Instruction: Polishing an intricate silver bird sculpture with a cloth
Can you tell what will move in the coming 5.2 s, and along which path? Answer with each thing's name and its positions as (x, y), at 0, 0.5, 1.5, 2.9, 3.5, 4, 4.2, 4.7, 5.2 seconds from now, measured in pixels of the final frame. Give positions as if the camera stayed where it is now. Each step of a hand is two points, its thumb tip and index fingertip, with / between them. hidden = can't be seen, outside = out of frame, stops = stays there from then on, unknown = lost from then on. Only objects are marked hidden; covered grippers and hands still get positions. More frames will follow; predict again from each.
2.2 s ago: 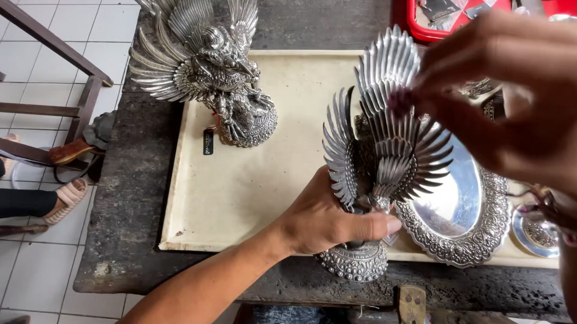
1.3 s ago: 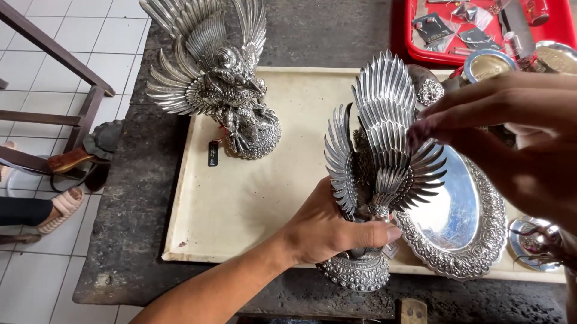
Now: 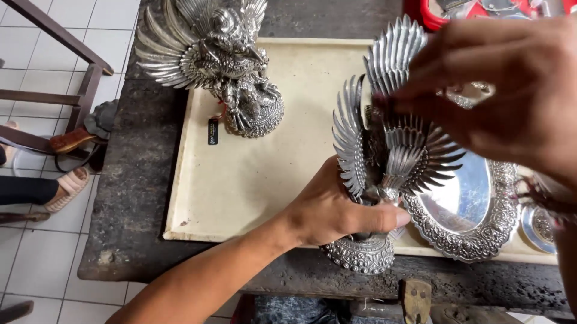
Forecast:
small maroon polishing cloth: (385, 104) (378, 90) (477, 71) (408, 53) (408, 48) (419, 116) (467, 85) (398, 111) (391, 97)
left hand: (408, 219)/(399, 200) (412, 219)/(417, 188) (406, 217)/(398, 203) (408, 227)/(394, 213) (409, 226)/(395, 213) (407, 225)/(418, 187) (408, 221)/(418, 182) (407, 219)/(418, 175) (410, 223)/(422, 174)
right hand: (388, 108)/(380, 96) (375, 80)/(376, 83) (509, 70)/(501, 52) (400, 47)/(424, 45) (406, 44)/(429, 43) (423, 115)/(428, 99) (469, 112)/(461, 99) (407, 131)/(416, 127) (406, 117)/(406, 98)

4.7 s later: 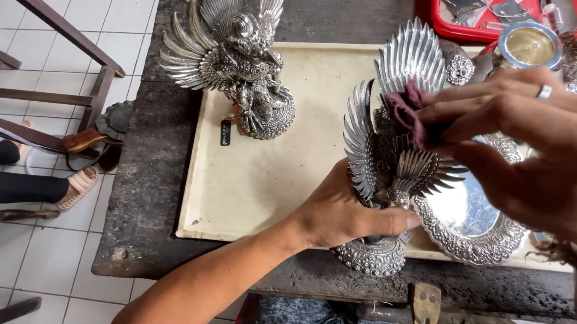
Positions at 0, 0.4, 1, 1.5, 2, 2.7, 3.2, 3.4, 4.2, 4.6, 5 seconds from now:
silver winged bird sculpture: (393, 167) (396, 167) (397, 165) (395, 165) (402, 166) (403, 167) (411, 169) (413, 170) (411, 171) (409, 170) (402, 169)
small maroon polishing cloth: (412, 114) (405, 101) (405, 82) (404, 92) (414, 117) (408, 98) (425, 122) (427, 121) (421, 116) (421, 131) (424, 137)
left hand: (420, 221)/(431, 177) (422, 225)/(435, 177) (424, 221)/(432, 190) (422, 222)/(426, 185) (423, 224)/(427, 187) (421, 224)/(433, 173) (423, 228)/(439, 159) (423, 233)/(439, 163) (425, 229)/(438, 173) (425, 225)/(437, 178) (425, 225)/(434, 188)
right hand: (420, 134)/(429, 130) (420, 121)/(420, 102) (433, 135)/(418, 105) (440, 119)/(420, 107) (429, 124)/(423, 111) (431, 117)/(423, 105) (429, 140)/(431, 129) (431, 140)/(434, 128) (421, 131)/(423, 119) (420, 139)/(421, 131) (449, 144)/(432, 131)

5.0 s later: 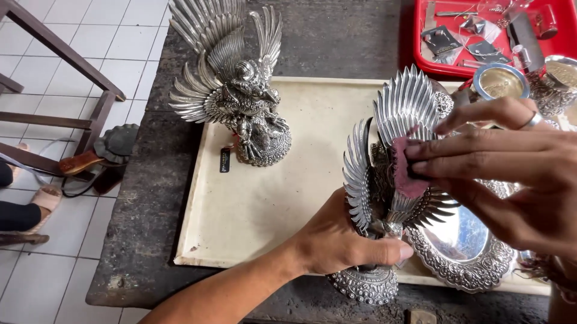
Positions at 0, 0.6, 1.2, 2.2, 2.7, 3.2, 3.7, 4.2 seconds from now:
small maroon polishing cloth: (408, 167) (390, 115) (423, 36) (432, 61) (407, 111) (417, 76) (403, 96) (408, 114)
left hand: (411, 250)/(419, 214) (411, 251)/(419, 219) (410, 253)/(407, 231) (411, 251)/(411, 231) (416, 255)/(434, 203) (409, 252)/(404, 236) (407, 257)/(388, 250) (410, 258)/(408, 236)
right hand: (429, 174)/(414, 162) (420, 126)/(404, 126) (442, 48)/(433, 47) (460, 56)/(450, 64) (403, 115)/(431, 83) (411, 85)/(406, 71) (405, 94)/(413, 60) (409, 109)/(416, 63)

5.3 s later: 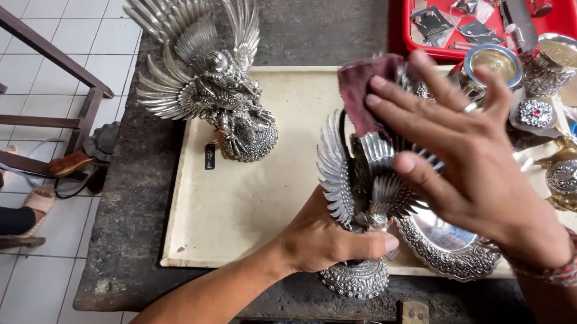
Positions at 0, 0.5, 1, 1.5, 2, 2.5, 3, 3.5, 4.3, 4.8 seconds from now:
small maroon polishing cloth: (364, 90) (365, 105) (386, 98) (422, 167) (390, 169) (383, 183) (424, 160) (541, 49) (383, 203) (378, 179)
left hand: (397, 239)/(408, 175) (395, 244)/(412, 188) (400, 259)/(399, 223) (400, 252)/(413, 203) (395, 250)/(409, 196) (393, 260)/(407, 215) (392, 254)/(402, 202) (392, 265)/(410, 208) (388, 257)/(394, 224) (389, 250)/(388, 222)
right hand: (395, 166)/(371, 103) (396, 185)/(375, 125) (416, 150)/(395, 119) (449, 204)/(430, 186) (412, 198)/(389, 188) (380, 216)/(378, 211) (436, 171)/(442, 176) (436, 136)/(437, 137) (398, 212)/(383, 217) (378, 184)/(382, 185)

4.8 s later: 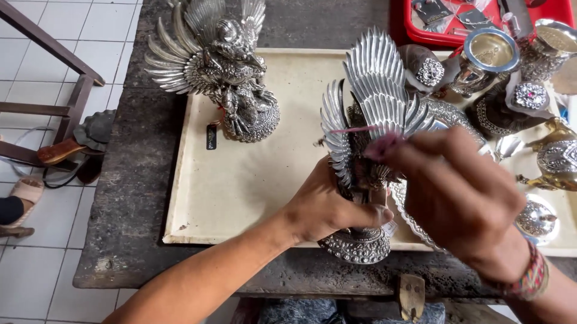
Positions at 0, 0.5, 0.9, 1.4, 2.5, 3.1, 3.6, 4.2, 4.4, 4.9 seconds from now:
silver winged bird sculpture: (368, 153) (363, 152) (365, 154) (358, 150) (371, 157) (375, 159) (372, 157) (373, 158) (378, 159) (369, 161)
small maroon polishing cloth: (383, 148) (420, 204) (364, 213) (362, 225) (362, 236) (368, 228) (372, 221) (363, 224) (360, 244) (367, 244)
left hand: (391, 220)/(390, 194) (367, 174)/(360, 194) (363, 183)/(357, 207) (360, 172)/(340, 199) (363, 195)/(371, 201) (364, 201)/(377, 204) (374, 207)/(392, 195) (372, 192)/(376, 209) (375, 189)/(388, 176) (355, 197)/(394, 184)
right hand: (384, 152)/(387, 153) (453, 215)/(445, 197) (378, 218)/(367, 217) (379, 236)/(365, 229) (371, 239)/(362, 234) (386, 214)/(369, 212) (383, 227)/(374, 222) (379, 236)/(366, 228) (379, 247)/(365, 243) (381, 247)/(368, 247)

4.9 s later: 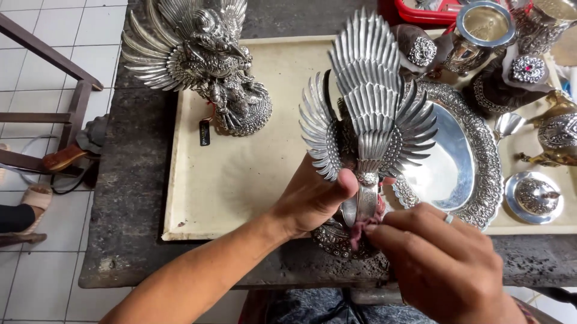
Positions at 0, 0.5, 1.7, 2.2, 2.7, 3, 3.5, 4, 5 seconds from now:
silver winged bird sculpture: (362, 144) (366, 147) (354, 44) (361, 42) (359, 33) (351, 22) stops
silver winged bird sculpture: (215, 65) (215, 65) (215, 65) (215, 65) (215, 65) (215, 65) (213, 61) (224, 69) (277, 114)
small maroon polishing cloth: (364, 229) (353, 227) (484, 225) (479, 228) (486, 227) (501, 224) (480, 193) (444, 173) (285, 159)
left hand: (348, 181)/(392, 167) (345, 195)/(388, 162) (379, 64)/(313, 27) (383, 48)/(326, 26) (392, 40)/(332, 29) (363, 100)/(323, 74) (219, 91)/(181, 66) (240, 88)/(230, 81) (263, 125)/(283, 163)
right hand: (379, 232)/(366, 232) (379, 229)/(361, 227) (499, 232)/(504, 219) (489, 233)/(496, 226) (490, 233)/(497, 226) (512, 235)/(517, 222) (496, 207)/(493, 190) (458, 185)/(456, 168) (294, 169)/(287, 158)

